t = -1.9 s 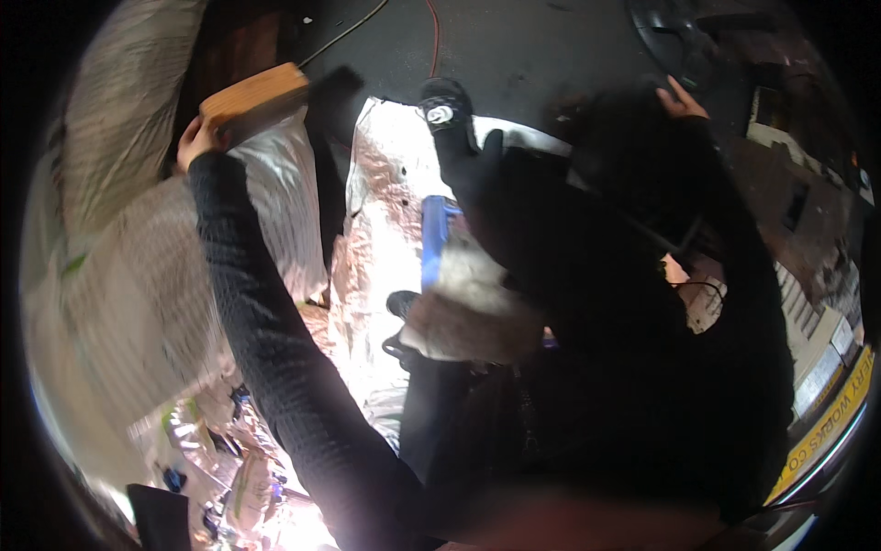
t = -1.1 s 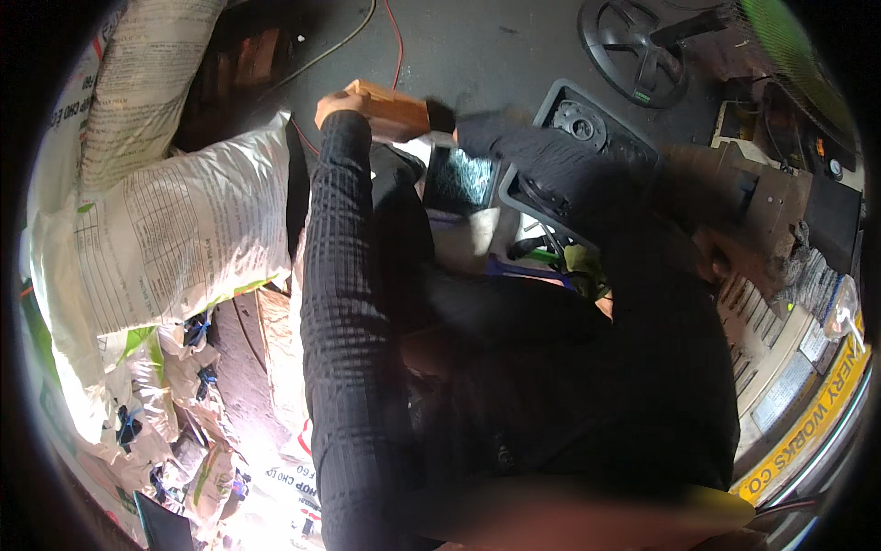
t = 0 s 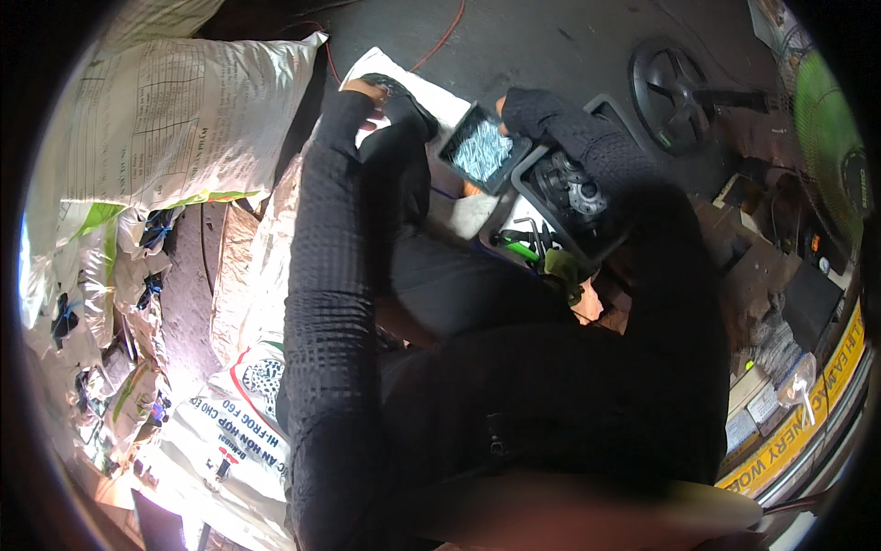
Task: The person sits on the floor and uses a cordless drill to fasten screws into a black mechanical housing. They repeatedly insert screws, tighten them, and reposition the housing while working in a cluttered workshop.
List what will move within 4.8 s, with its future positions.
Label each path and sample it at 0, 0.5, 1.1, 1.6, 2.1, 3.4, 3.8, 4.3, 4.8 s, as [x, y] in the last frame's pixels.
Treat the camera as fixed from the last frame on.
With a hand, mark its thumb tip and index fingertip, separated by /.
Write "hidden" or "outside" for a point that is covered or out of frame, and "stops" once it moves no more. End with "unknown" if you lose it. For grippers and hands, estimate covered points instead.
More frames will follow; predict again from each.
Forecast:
wooden block: hidden [503, 150] [493, 142] [488, 131] [483, 120] hidden hidden hidden hidden
small black tray of screws: [483, 147] [480, 180] [479, 180] [484, 150] [481, 158] hidden hidden hidden hidden
round black flange with holes: hidden hidden hidden hidden [569, 191] [394, 243] [401, 241] [383, 216] [378, 267]
black square horn housing: hidden hidden hidden hidden hidden [187, 448] [177, 470] [287, 350] [366, 282]
left hand: [387, 86]/[382, 94] [460, 155]/[463, 145] [459, 156]/[465, 149] [451, 126]/[463, 118] [459, 135]/[463, 103] [202, 450]/[198, 451] [182, 475]/[176, 479] [312, 412]/[305, 416] [327, 377]/[320, 374]
right hand: [505, 133]/[511, 117] [509, 139]/[512, 134] [479, 139]/[490, 136] [521, 48]/[517, 42] [558, 207]/[571, 190] [414, 257]/[411, 219] [423, 266]/[427, 228] [406, 244]/[406, 203] [413, 284]/[391, 262]

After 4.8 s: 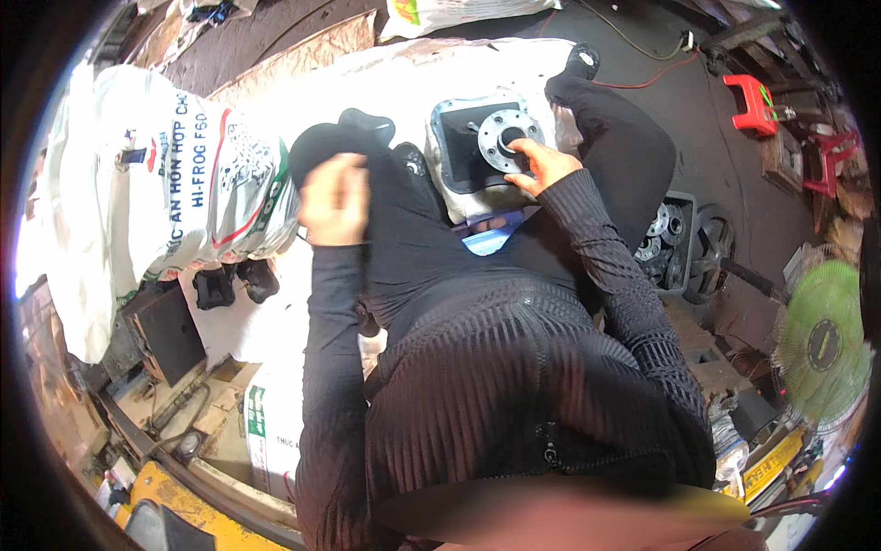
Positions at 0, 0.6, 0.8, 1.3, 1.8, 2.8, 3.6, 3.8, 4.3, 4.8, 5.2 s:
round black flange with holes: [509, 139] [501, 135] [504, 137] [573, 119] [566, 119] [507, 147] [507, 147] [507, 147] [507, 147] [500, 148] [496, 147]
black square horn housing: [478, 142] [476, 140] [477, 140] [528, 126] [520, 128] [498, 149] [498, 149] [498, 149] [498, 149] [499, 144] [502, 143]
cordless drill: [331, 207] [331, 207] [329, 205] [329, 207] [316, 196] [383, 250] [385, 244] [385, 255] [380, 176] [407, 134] [392, 135]
left hand: [353, 178]/[351, 168] [375, 211]/[357, 203] [358, 201]/[341, 195] [352, 207]/[333, 203] [323, 210]/[321, 205] [422, 296]/[399, 190] [415, 290]/[415, 202] [417, 304]/[418, 210] [417, 215]/[411, 177] [452, 160]/[434, 131] [436, 162]/[420, 133]
right hand: [511, 179]/[516, 147] [495, 168]/[507, 138] [495, 171]/[512, 145] [568, 158]/[567, 130] [560, 156]/[563, 133] [525, 173]/[511, 148] [516, 210]/[488, 167] [519, 222]/[477, 182] [543, 160]/[532, 153] [500, 147]/[497, 153] [495, 135]/[491, 143]

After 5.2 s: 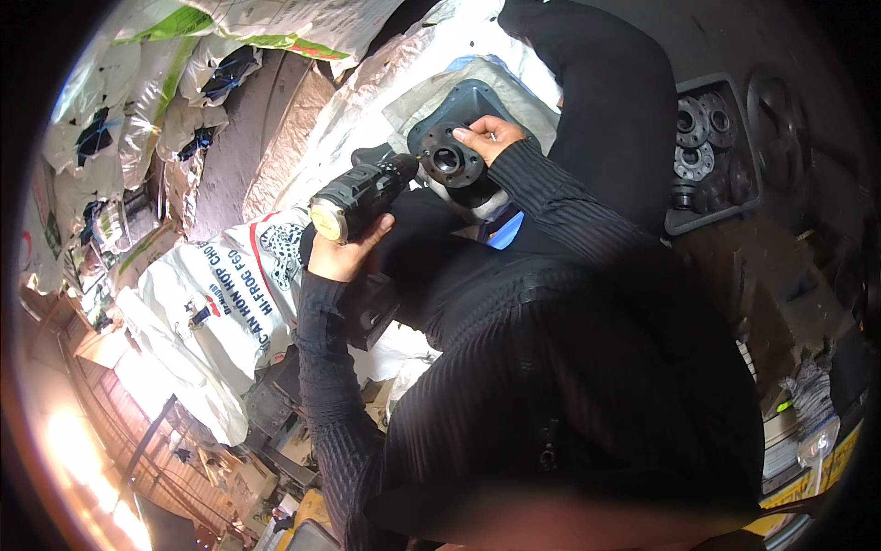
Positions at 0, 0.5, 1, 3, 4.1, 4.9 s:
cordless drill: [359, 200] [357, 194] [384, 193] [398, 268] [388, 211] [402, 219]
left hand: [387, 221]/[368, 197] [385, 219]/[371, 200] [393, 235]/[378, 199] [424, 290]/[409, 249] [389, 252]/[386, 200] [393, 244]/[399, 194]
right hand: [456, 132]/[462, 138] [457, 131]/[466, 137] [468, 134]/[475, 135] [506, 170]/[502, 173] [484, 147]/[484, 158] [477, 152]/[482, 158]

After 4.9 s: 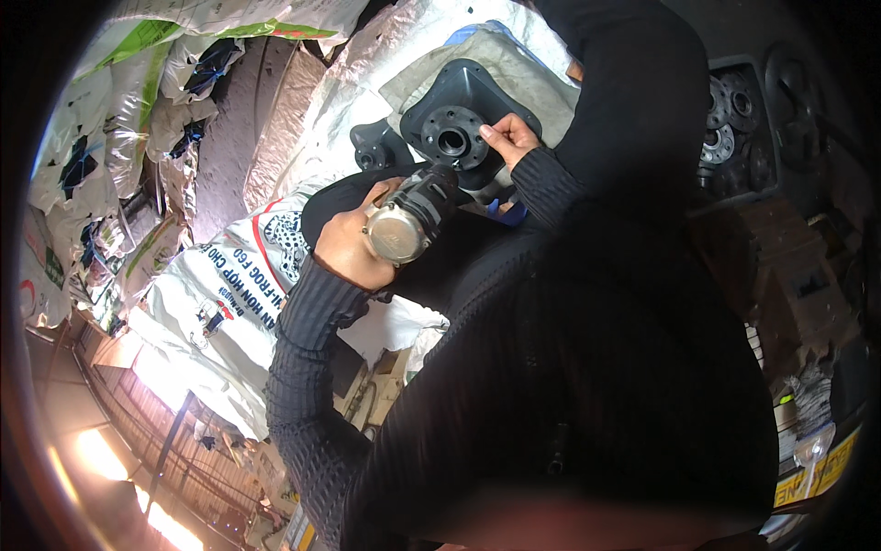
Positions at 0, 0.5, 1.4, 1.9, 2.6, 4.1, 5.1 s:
cordless drill: [410, 216] [410, 221] [367, 190] [385, 176] [410, 172] [395, 274] [390, 239]
left hand: [403, 244]/[405, 191] [407, 251]/[406, 203] [396, 227]/[380, 189] [403, 214]/[389, 181] [399, 204]/[397, 149] [422, 312]/[411, 279] [423, 271]/[403, 226]
right hand: [484, 128]/[489, 134] [462, 104]/[473, 110] [473, 103]/[479, 104] [466, 109]/[473, 112] [465, 113]/[470, 118] [518, 196]/[434, 137] [500, 122]/[468, 89]

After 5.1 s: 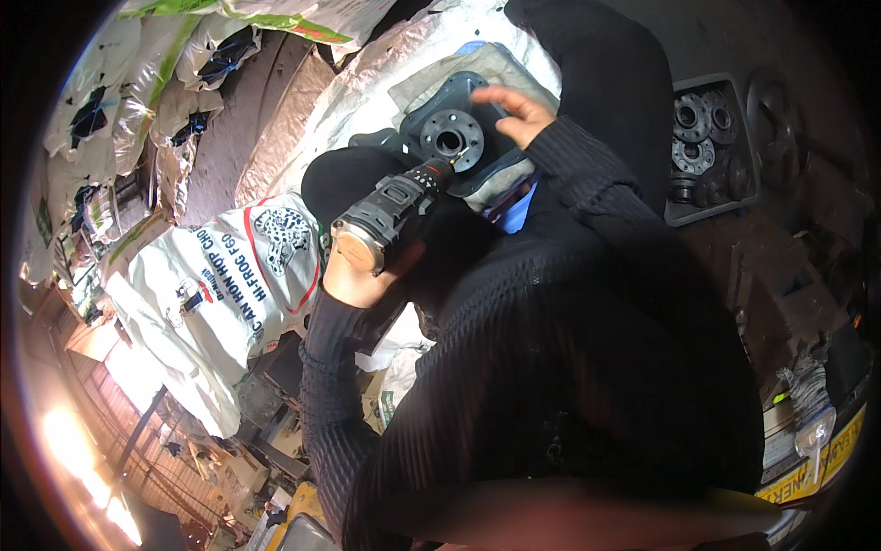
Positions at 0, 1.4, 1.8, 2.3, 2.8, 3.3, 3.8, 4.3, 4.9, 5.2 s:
cordless drill: [388, 218] [456, 165] [410, 207] [387, 259] [358, 275] [332, 333] [320, 337] [330, 322] [376, 216] [394, 201]
left hand: [417, 252]/[402, 206] [438, 207]/[427, 175] [383, 232]/[376, 177] [395, 259]/[386, 231] [388, 276]/[366, 257] [371, 333]/[357, 289] [391, 327]/[376, 290] [392, 320]/[373, 284] [418, 247]/[397, 214] [419, 244]/[403, 200]
right hand: [498, 127]/[472, 93] [461, 134]/[455, 133] [452, 128]/[443, 122] [584, 76]/[588, 69] [596, 70]/[597, 67] [474, 168]/[455, 159] [465, 187]/[439, 182] [465, 183]/[437, 179] [471, 156]/[460, 134] [470, 161]/[458, 140]

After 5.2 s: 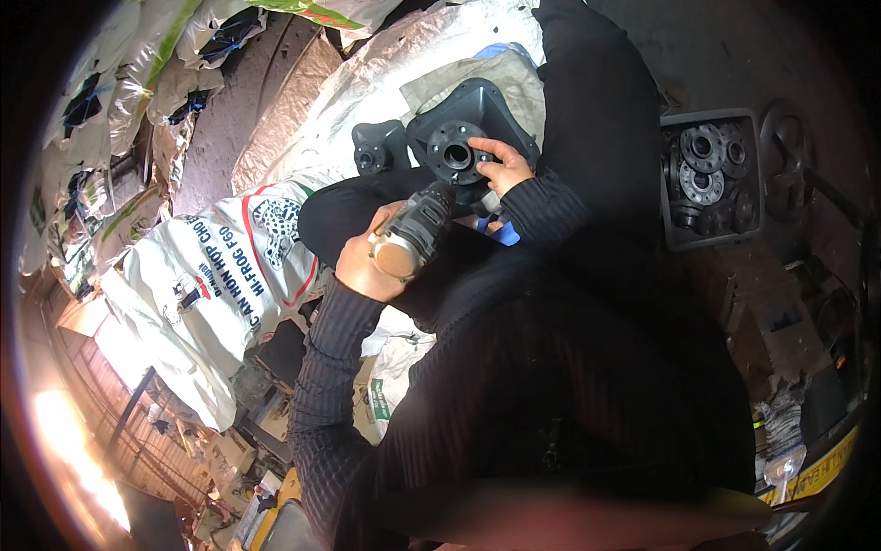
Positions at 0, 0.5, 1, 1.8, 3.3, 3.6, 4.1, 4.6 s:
round black flange with holes: [457, 153] [460, 153] [484, 133] [334, 113] hidden hidden hidden hidden
black square horn housing: [471, 135] [470, 136] [459, 123] [285, 121] hidden hidden hidden hidden
cordless drill: [410, 234] [410, 220] [441, 240] [418, 319] [430, 322] stops
black square horn housing: hidden hidden hidden hidden hidden [403, 146] [442, 166] [442, 166]
round black flange with holes: hidden hidden hidden hidden hidden hidden [718, 171] [458, 134]
left hand: [425, 257]/[411, 211] [431, 246]/[407, 198] [450, 260]/[422, 198] [438, 324]/[392, 285] [185, 296]/[145, 278] [413, 164]/[430, 115] [454, 200]/[446, 167] [383, 247]/[378, 233]
right hand: [479, 168]/[469, 145] [482, 159]/[469, 143] [500, 142]/[488, 120] [342, 101]/[310, 104] [748, 179]/[755, 176] [736, 197]/[752, 196] [703, 175]/[721, 147] [485, 171]/[461, 158]

